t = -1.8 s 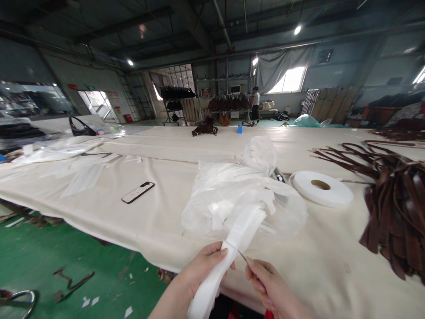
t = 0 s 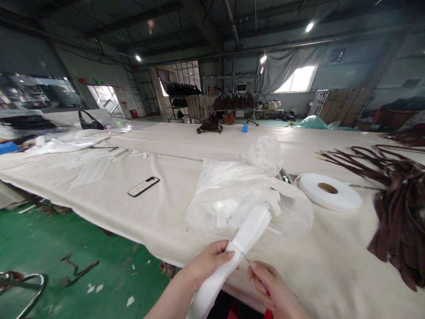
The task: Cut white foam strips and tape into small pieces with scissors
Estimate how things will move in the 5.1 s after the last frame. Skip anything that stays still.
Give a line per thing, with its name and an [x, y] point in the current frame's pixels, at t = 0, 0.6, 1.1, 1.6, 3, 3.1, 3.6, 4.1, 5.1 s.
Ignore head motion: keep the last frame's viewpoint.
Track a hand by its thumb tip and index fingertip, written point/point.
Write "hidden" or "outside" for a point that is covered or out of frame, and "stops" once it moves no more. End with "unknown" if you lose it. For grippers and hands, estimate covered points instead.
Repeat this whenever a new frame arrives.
bundle of white foam strips: [230, 259] [233, 255] [232, 257] [228, 251] [212, 260] [212, 260] [212, 262] [212, 262] [211, 270]
small scissors with red ribbon: [255, 271] [248, 258] [247, 258] [244, 244] [243, 242] [242, 242] [257, 225] [252, 242] [250, 266]
left hand: [235, 254]/[236, 257] [237, 253]/[235, 258] [237, 256]/[236, 262] [238, 242]/[239, 249] [236, 242]/[235, 246] [237, 244]/[236, 247] [234, 241]/[235, 245] [233, 241]/[234, 245] [223, 250]/[225, 254]
right hand: [250, 259]/[250, 279] [246, 259]/[250, 276] [249, 255]/[249, 276] [244, 241]/[249, 262] [241, 237]/[245, 256] [240, 236]/[244, 255] [255, 219]/[255, 236] [242, 244]/[247, 252] [252, 256]/[246, 280]

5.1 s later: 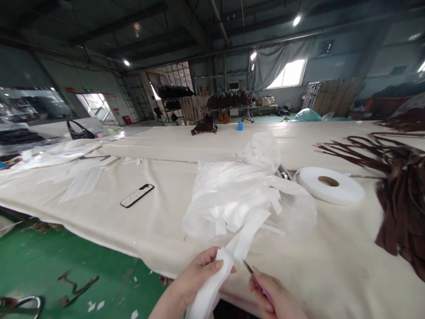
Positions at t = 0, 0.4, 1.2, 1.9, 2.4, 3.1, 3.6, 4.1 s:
bundle of white foam strips: [211, 285] [210, 288] [210, 289] [211, 287] [209, 268] [227, 263] [236, 299] [247, 275]
small scissors with red ribbon: [254, 276] [245, 279] [237, 264] [234, 258] [246, 234] [256, 235] [264, 254] [290, 204]
left hand: [223, 261]/[226, 264] [222, 262]/[226, 264] [225, 266]/[232, 269] [226, 266]/[234, 269] [205, 274]/[212, 278] [235, 255]/[235, 250] [254, 267]/[255, 253] outside/[251, 301]
right hand: [255, 266]/[250, 292] [247, 272]/[244, 299] [239, 259]/[241, 282] [233, 249]/[239, 274] [241, 234]/[240, 239] [262, 239]/[258, 241] [252, 263]/[258, 271] [282, 207]/[292, 215]

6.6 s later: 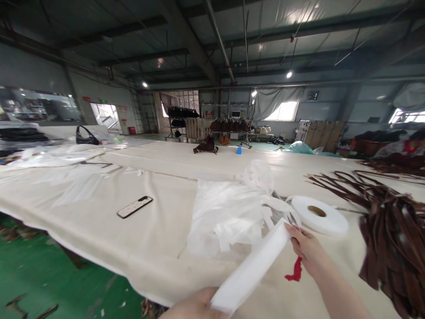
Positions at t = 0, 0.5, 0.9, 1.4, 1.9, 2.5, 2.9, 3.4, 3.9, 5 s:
bundle of white foam strips: [252, 269] [234, 283] [254, 293] [246, 271] [243, 262] [238, 272] [238, 270] [246, 269] [244, 270] [231, 264]
small scissors with red ribbon: [293, 222] [290, 222] [297, 223] [293, 233] [284, 227] [264, 284] [261, 280] [255, 278] [249, 277] [244, 260]
left hand: [231, 315]/[234, 313] [217, 302]/[225, 309] outside [220, 301]/[225, 294] [228, 277]/[221, 285] [237, 277]/[236, 265] [235, 273]/[234, 261] [244, 286]/[241, 282] [245, 277]/[241, 288] [244, 265]/[239, 269]
right hand: [285, 223]/[293, 234] [284, 224]/[292, 235] [290, 226]/[298, 237] [287, 231]/[293, 243] [280, 225]/[286, 236] [264, 272]/[259, 298] [260, 273]/[256, 295] unknown

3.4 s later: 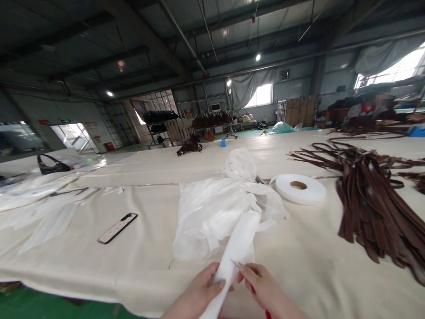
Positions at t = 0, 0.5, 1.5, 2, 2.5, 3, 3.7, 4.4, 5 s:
bundle of white foam strips: [232, 261] [232, 262] [217, 261] [218, 258] [204, 282] [196, 285] [198, 280] [199, 281] [197, 284]
small scissors with red ribbon: [243, 267] [239, 267] [231, 252] [232, 252] [227, 249] [242, 229] [237, 256] [227, 254] [229, 254]
left hand: [230, 279]/[231, 275] [232, 270]/[232, 280] [228, 258]/[226, 263] [225, 257]/[227, 255] [224, 259]/[228, 261] [220, 254]/[221, 256] [216, 250]/[218, 252] [219, 258]/[222, 263] [220, 257]/[223, 264]

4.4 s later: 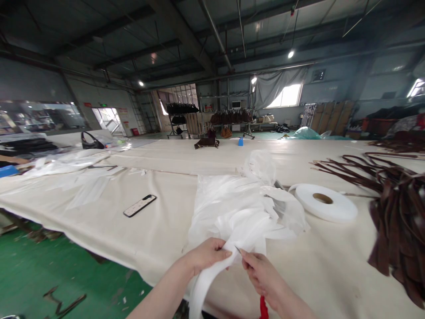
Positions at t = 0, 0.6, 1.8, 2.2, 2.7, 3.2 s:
bundle of white foam strips: [212, 271] [210, 273] [206, 277] [207, 280] [211, 275] [208, 278]
small scissors with red ribbon: [241, 253] [242, 253] [249, 247] [243, 227] [246, 258] [241, 255]
right hand: [240, 247]/[246, 267] [242, 248]/[246, 267] [246, 254]/[245, 250] [247, 232]/[244, 234] [246, 251]/[248, 275] [239, 249]/[244, 272]

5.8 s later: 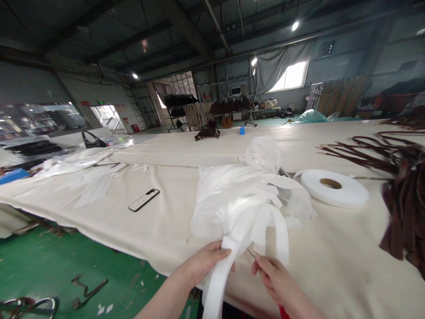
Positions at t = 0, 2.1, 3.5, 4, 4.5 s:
bundle of white foam strips: [221, 273] [218, 270] [219, 273] [210, 277] [200, 282]
small scissors with red ribbon: [254, 258] hidden [239, 253] hidden hidden
left hand: [232, 251]/[234, 253] [234, 257]/[237, 251] [236, 264]/[233, 267] unknown

